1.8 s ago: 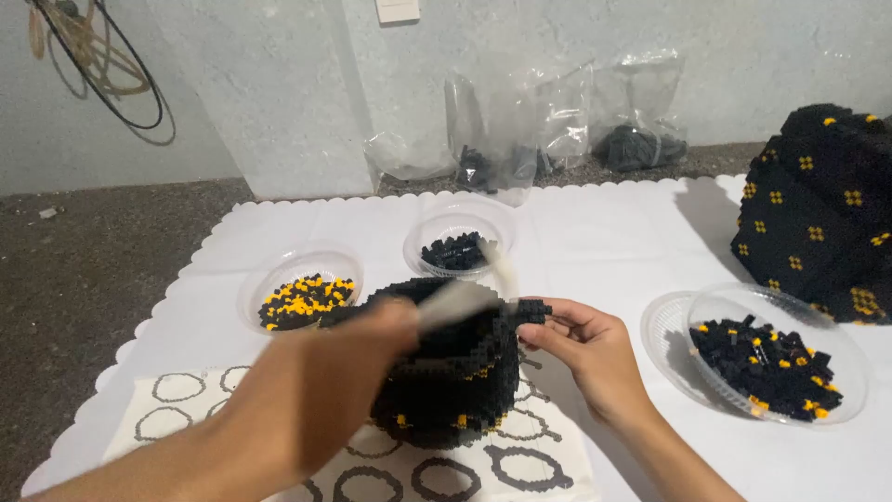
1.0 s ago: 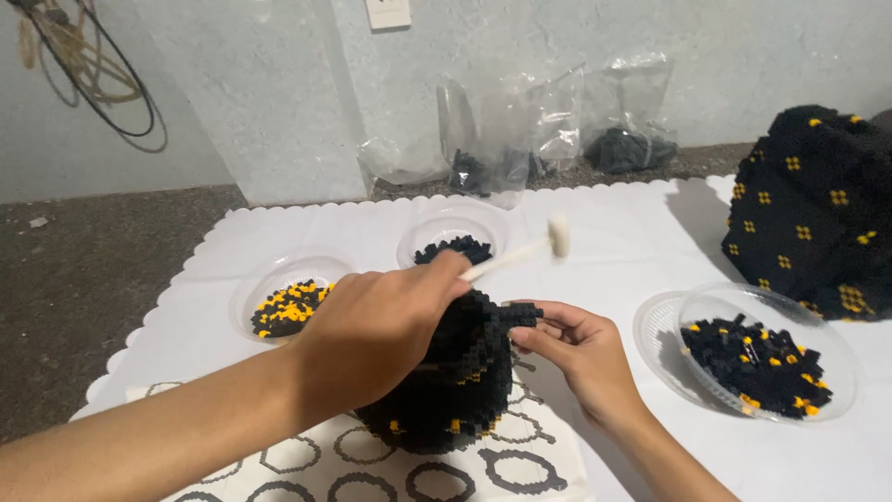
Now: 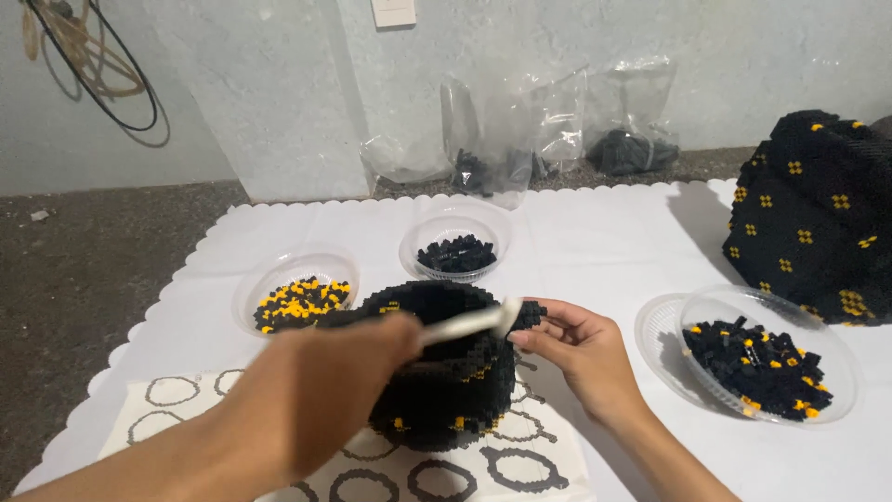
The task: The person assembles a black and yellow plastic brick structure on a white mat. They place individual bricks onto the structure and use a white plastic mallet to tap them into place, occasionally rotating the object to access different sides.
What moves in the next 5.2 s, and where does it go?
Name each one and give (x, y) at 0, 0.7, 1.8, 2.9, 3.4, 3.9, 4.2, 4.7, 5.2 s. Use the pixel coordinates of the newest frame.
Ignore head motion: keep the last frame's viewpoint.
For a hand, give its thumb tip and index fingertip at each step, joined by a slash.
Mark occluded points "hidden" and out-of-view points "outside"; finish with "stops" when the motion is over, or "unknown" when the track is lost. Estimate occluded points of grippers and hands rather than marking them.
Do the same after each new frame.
white plastic mallet: (457, 328) (478, 298) (394, 256) hidden hidden (392, 413) (354, 316) (244, 243) (298, 288)
hollow black and yellow brick structure: (439, 363) (444, 362) (435, 362) (404, 422) (417, 423) (415, 369) (415, 340) (418, 335) (416, 331)
left hand: (398, 359)/(386, 391) (412, 316)/(429, 317) (345, 289)/(358, 275) unknown
right hand: (517, 342)/(519, 303) (516, 338)/(515, 305) (519, 331)/(512, 302) (526, 419)/(504, 340) (545, 416)/(521, 362) (511, 341)/(504, 306) (509, 320)/(499, 282) (528, 308)/(518, 279) (529, 302)/(519, 282)

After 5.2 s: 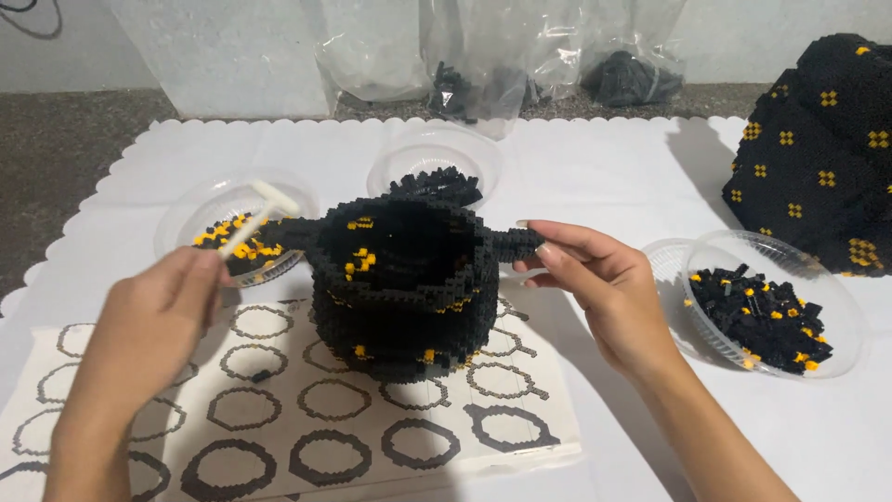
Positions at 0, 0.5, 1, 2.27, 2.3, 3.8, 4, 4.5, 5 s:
white plastic mallet: (247, 230) (272, 290) (296, 349) (296, 349) (296, 349) hidden hidden hidden hidden
hollow black and yellow brick structure: (404, 286) (406, 288) (406, 288) (422, 294) (419, 294) (417, 315) (414, 317) (392, 333) (396, 320)
small black brick: hidden hidden hidden hidden hidden hidden (429, 168) (534, 277) (522, 281)
left hand: (210, 256)/(231, 300) (299, 318)/(297, 345) (208, 207)/(214, 217) (422, 131)/(437, 132) (412, 134)/(424, 137) (418, 204)/(436, 211) (428, 166)/(433, 164) (523, 275)/(526, 281) (518, 273)/(513, 294)
right hand: (546, 254)/(531, 228) (545, 260)/(526, 226) (548, 257)/(527, 225) (552, 262)/(541, 230) (553, 262)/(543, 230) (558, 283)/(547, 259) (556, 289)/(537, 253) (564, 320)/(544, 267) (564, 308)/(542, 252)

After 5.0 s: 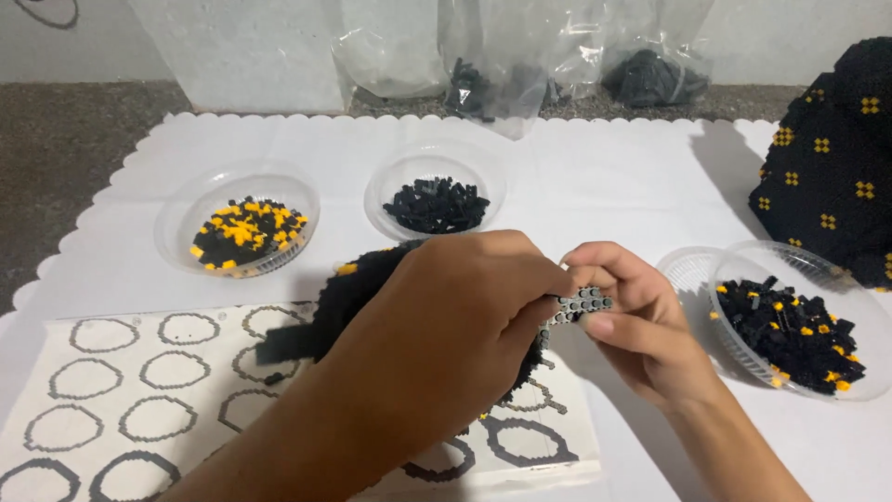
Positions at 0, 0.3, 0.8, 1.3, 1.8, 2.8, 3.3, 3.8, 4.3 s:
small black brick: (555, 300) (557, 315) (551, 317) (549, 314) (547, 318) hidden hidden hidden hidden
left hand: (551, 291)/(544, 313) (552, 310)/(542, 333) (539, 314)/(541, 331) (544, 316)/(562, 307) (532, 310)/(573, 297) (528, 327)/(545, 345) (539, 319)/(530, 339) (536, 316)/(543, 331) (530, 315)/(535, 339)
right hand: (592, 324)/(569, 264) (594, 332)/(566, 267) (589, 334)/(564, 271) (590, 341)/(568, 275) (591, 345)/(568, 282) (596, 349)/(575, 282) (591, 362)/(572, 288) (586, 359)/(571, 287) (584, 350)/(571, 281)

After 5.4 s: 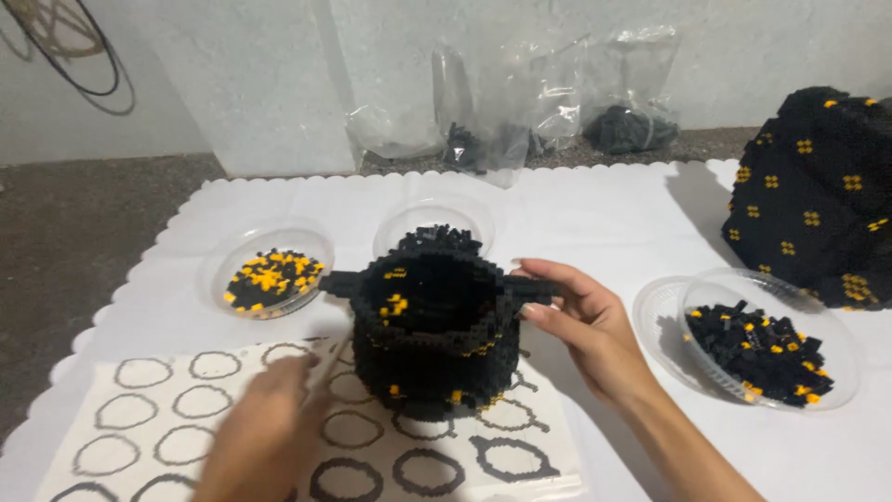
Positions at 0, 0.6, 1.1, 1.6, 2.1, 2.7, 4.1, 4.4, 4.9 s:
white plastic mallet: (332, 365) (289, 202) (488, 241) (492, 254) (479, 238) (484, 269) (486, 238) (470, 276) (485, 262)
left hand: (330, 391)/(317, 369) (251, 325)/(272, 304) (415, 297)/(439, 290) (427, 296)/(447, 295) (404, 298)/(419, 304) (417, 316)/(421, 312) (413, 294)/(427, 293) (399, 298)/(413, 298) (415, 310)/(414, 312)

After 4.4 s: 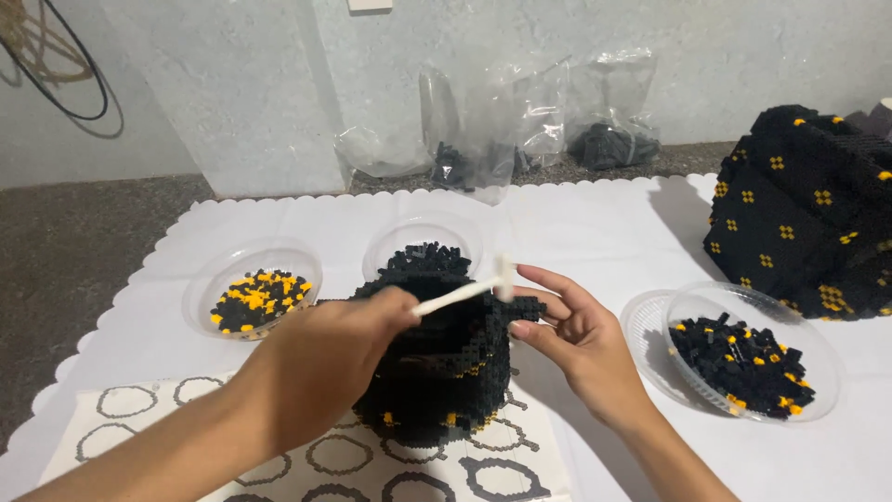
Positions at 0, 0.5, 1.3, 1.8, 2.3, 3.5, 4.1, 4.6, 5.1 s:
white plastic mallet: (457, 296) (471, 282) (498, 282) (459, 299) (459, 298) (434, 293) (462, 311) (408, 270) (226, 392)
left hand: (387, 319)/(401, 319) (403, 331)/(402, 332) (441, 315)/(428, 321) (396, 322)/(397, 322) (382, 340)/(391, 342) (376, 348)/(367, 377) (397, 347)/(390, 346) (330, 321)/(343, 324) (177, 433)/(172, 427)
right hand: (517, 328)/(516, 272) (514, 333)/(514, 278) (515, 332)/(517, 275) (514, 332)/(513, 277) (513, 333)/(511, 281) stops

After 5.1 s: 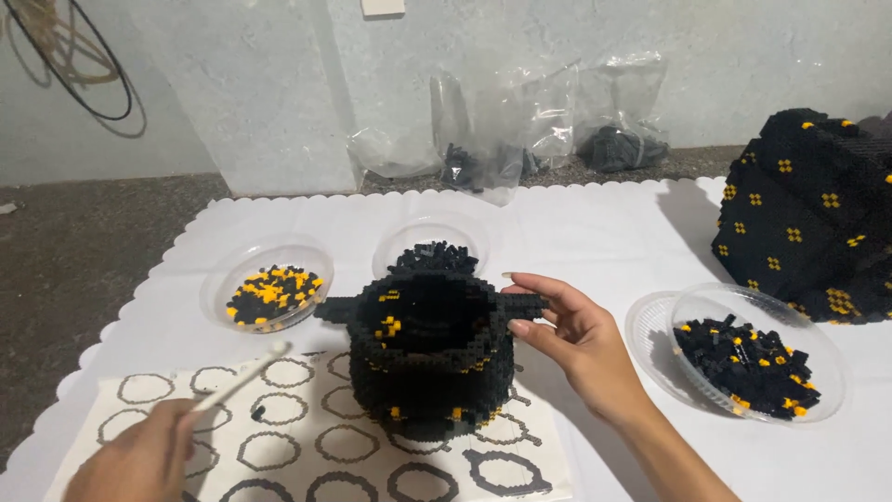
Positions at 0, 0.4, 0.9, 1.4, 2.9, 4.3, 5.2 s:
white plastic mallet: (240, 379) (258, 406) stops
hollow black and yellow brick structure: (431, 354) (429, 356) (449, 322) (434, 339) stops
left hand: (192, 418)/(188, 412) (316, 383)/(295, 318) (442, 364)/(408, 311) (426, 401)/(356, 289) (428, 398)/(359, 289) (432, 401)/(361, 291) (409, 396)/(360, 293)
right hand: (514, 325)/(510, 280) (517, 328)/(518, 270) (543, 311)/(552, 246) (531, 345)/(533, 275) (535, 331)/(533, 290) (538, 320)/(536, 305) (541, 324)/(543, 312)

